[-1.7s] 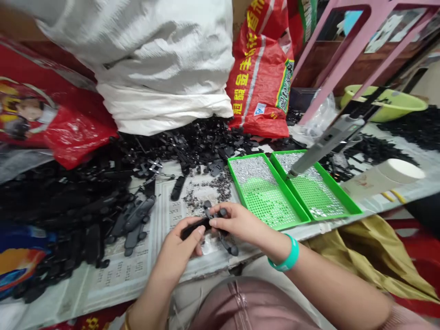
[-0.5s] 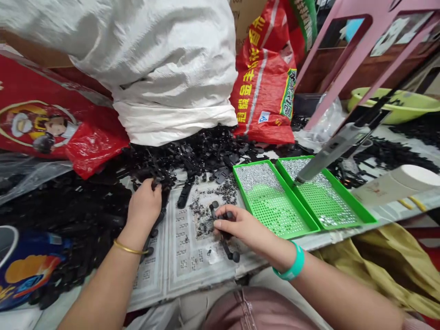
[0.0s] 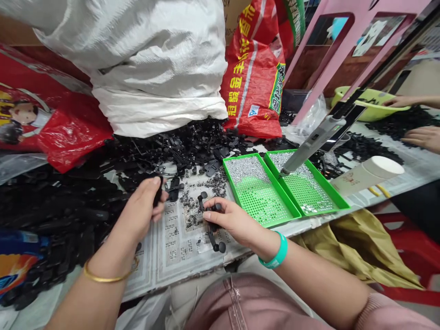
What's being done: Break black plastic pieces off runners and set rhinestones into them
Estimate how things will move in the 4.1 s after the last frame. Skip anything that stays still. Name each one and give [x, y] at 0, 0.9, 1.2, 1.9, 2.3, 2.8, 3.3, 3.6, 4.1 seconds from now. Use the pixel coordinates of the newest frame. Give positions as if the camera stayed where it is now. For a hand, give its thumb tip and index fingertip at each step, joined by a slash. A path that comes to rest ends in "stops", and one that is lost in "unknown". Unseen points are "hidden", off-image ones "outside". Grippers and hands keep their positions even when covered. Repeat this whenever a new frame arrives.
black plastic arm frame with round knobs: [210, 225] [219, 238] [216, 232] [211, 237] [209, 233] [212, 234] [208, 227] [207, 224] [205, 222]
black oblong plastic housing: [158, 191] [196, 234] [198, 231] [197, 237] [199, 236] [202, 238] [199, 233] [198, 232] [200, 230]
left hand: [162, 182]/[167, 183] [200, 226]/[202, 221] [203, 228]/[198, 225] [194, 230]/[196, 218] [199, 230]/[202, 222] [201, 228]/[205, 219] [198, 224]/[200, 217] [198, 221]/[199, 217] [198, 219]/[198, 215]
right hand: [201, 214]/[203, 208] [208, 227]/[212, 221] [208, 222]/[213, 219] [202, 224]/[205, 223] [200, 224]/[203, 222] [202, 227]/[204, 223] [205, 233]/[201, 212] [202, 229]/[200, 209] [203, 230]/[201, 208]

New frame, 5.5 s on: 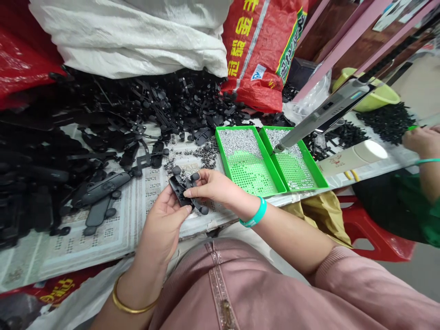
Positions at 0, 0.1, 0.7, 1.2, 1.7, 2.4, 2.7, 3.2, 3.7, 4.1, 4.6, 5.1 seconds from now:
black plastic arm frame with round knobs: [189, 190] [189, 189] [194, 189] [189, 188] [192, 192] [191, 199] [184, 202] [170, 193] [176, 191] [172, 185] [177, 191] [178, 188]
black oblong plastic housing: [181, 194] [181, 193] [185, 194] [183, 195] [186, 196] [188, 201] [182, 203] [170, 197] [177, 195] [175, 194] [176, 196] [180, 193]
flat black plastic cover plate: hidden hidden hidden hidden hidden hidden hidden hidden [202, 186] [181, 190] [180, 193] [183, 189]
left hand: [196, 203]/[184, 176] [192, 199]/[183, 176] [186, 191]/[183, 180] [185, 192]/[182, 179] [190, 193]/[187, 179] [194, 198]/[181, 183] [189, 197]/[174, 181] [179, 191]/[161, 186] [188, 191]/[167, 184] [182, 188]/[159, 179] [177, 189]/[166, 186] [175, 189]/[172, 179]
right hand: [183, 195]/[194, 186] [184, 194]/[193, 188] [185, 185]/[192, 189] [185, 189]/[191, 187] [190, 189]/[193, 183] [185, 195]/[184, 185] [185, 196]/[177, 187] [206, 132]/[201, 132] [207, 180]/[206, 178] [196, 190]/[202, 188] [191, 194]/[196, 188] [195, 185]/[194, 187]

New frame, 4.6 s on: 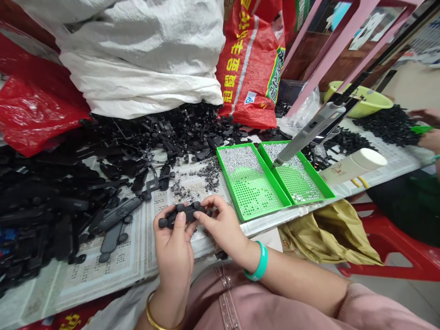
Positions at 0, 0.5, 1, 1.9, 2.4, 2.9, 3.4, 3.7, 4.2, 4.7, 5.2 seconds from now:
black plastic arm frame with round knobs: [184, 213] [185, 210] [186, 211] [191, 251] [196, 218] [199, 222] [208, 216] [218, 221] [221, 214] [225, 209] [225, 209]
black oblong plastic housing: [184, 218] [186, 215] [188, 215] [198, 247] [198, 224] [200, 228] [211, 224] [219, 227] [223, 214] [227, 209] [227, 208]
flat black plastic cover plate: [187, 214] [189, 210] [190, 210] [195, 244] [198, 220] [200, 225] [210, 221] [218, 224] hidden hidden hidden
grey hanging electric screwdriver: [309, 134] [309, 134] [309, 134] [309, 134] [309, 134] [309, 134] [309, 134] [309, 134] [308, 131] [318, 159] [307, 158]
left hand: [184, 211]/[174, 208] [182, 212]/[179, 202] [183, 211]/[175, 209] [201, 222]/[200, 216] [185, 237]/[182, 228] [186, 238]/[189, 231] [198, 230]/[193, 224] [221, 236]/[214, 228] [225, 211]/[218, 212] [229, 206]/[223, 210] [229, 206]/[222, 210]
right hand: [197, 215]/[201, 208] [200, 207]/[200, 207] [206, 203]/[203, 209] [210, 230]/[198, 221] [214, 223]/[212, 210] [219, 226]/[216, 215] [220, 221]/[221, 217] [225, 230]/[224, 221] [294, 144]/[305, 133] [304, 160]/[283, 165] [294, 160]/[277, 161]

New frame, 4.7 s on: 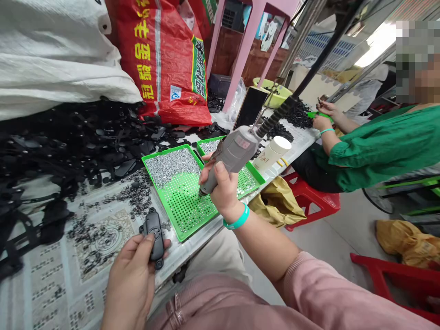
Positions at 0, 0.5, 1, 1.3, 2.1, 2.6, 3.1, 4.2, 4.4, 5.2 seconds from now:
black plastic arm frame with round knobs: [152, 237] [152, 237] [153, 237] [153, 237] [150, 237] [159, 238] [154, 257] [153, 252] [153, 252] [152, 256]
black oblong plastic housing: [155, 236] [154, 235] [156, 234] [156, 234] [152, 236] [161, 238] [155, 257] [156, 252] [156, 252] [155, 256]
grey hanging electric screwdriver: [230, 158] [224, 158] [219, 170] [201, 174] [195, 197] [201, 171] [202, 153] [200, 157] [188, 173] [181, 187]
left hand: [156, 232]/[151, 239] [156, 232]/[150, 239] [158, 230]/[153, 236] [159, 229]/[153, 236] [154, 231]/[154, 242] [161, 232]/[149, 230] [160, 236]/[154, 237] [157, 236]/[151, 235] stops
right hand: [216, 163]/[203, 169] [211, 162]/[200, 165] [219, 166]/[185, 169] [194, 173]/[170, 177] [163, 228]/[151, 221] [193, 182]/[170, 172] [191, 155]/[177, 153] [199, 156]/[174, 157] [185, 175]/[156, 178] [163, 208]/[150, 211]

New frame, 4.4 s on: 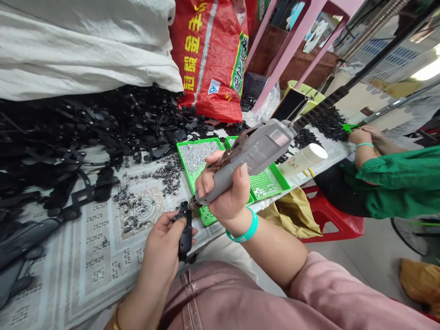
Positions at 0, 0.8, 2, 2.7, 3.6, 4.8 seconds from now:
black plastic arm frame with round knobs: [183, 229] [183, 232] [183, 191] [171, 207] [176, 208] [173, 210]
black oblong plastic housing: [185, 229] [185, 232] [188, 196] [173, 204] [179, 205] [176, 210]
grey hanging electric screwdriver: [244, 161] [234, 173] [230, 156] [267, 143] [249, 144] [225, 166]
left hand: [189, 216]/[180, 214] [188, 217]/[181, 217] [184, 213]/[165, 188] [172, 219]/[167, 222] [177, 220]/[171, 222] [178, 218]/[177, 222]
right hand: [242, 163]/[209, 161] [219, 188]/[198, 190] [192, 175]/[199, 158] [260, 143]/[237, 141] [243, 140]/[227, 141] [221, 171]/[185, 169]

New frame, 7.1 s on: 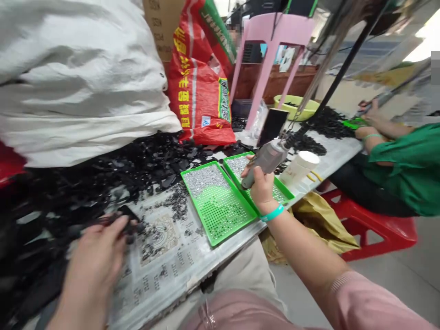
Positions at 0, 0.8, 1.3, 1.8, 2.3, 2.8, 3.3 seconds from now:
grey hanging electric screwdriver: [265, 162] [241, 149] stops
black plastic arm frame with round knobs: hidden [147, 256] [114, 273] [120, 272] [124, 278] [123, 269] [124, 269]
left hand: [133, 221]/[127, 221] [147, 248]/[151, 244] [110, 257]/[122, 252] [125, 258]/[123, 248] [130, 258]/[130, 252] [131, 252]/[129, 247] [140, 254]/[130, 249]
right hand: [254, 165]/[245, 165] [155, 278]/[143, 246] [143, 229]/[150, 227] [153, 208]/[155, 208] [146, 210]/[147, 209] [142, 238]/[145, 236] [141, 254]/[147, 254]

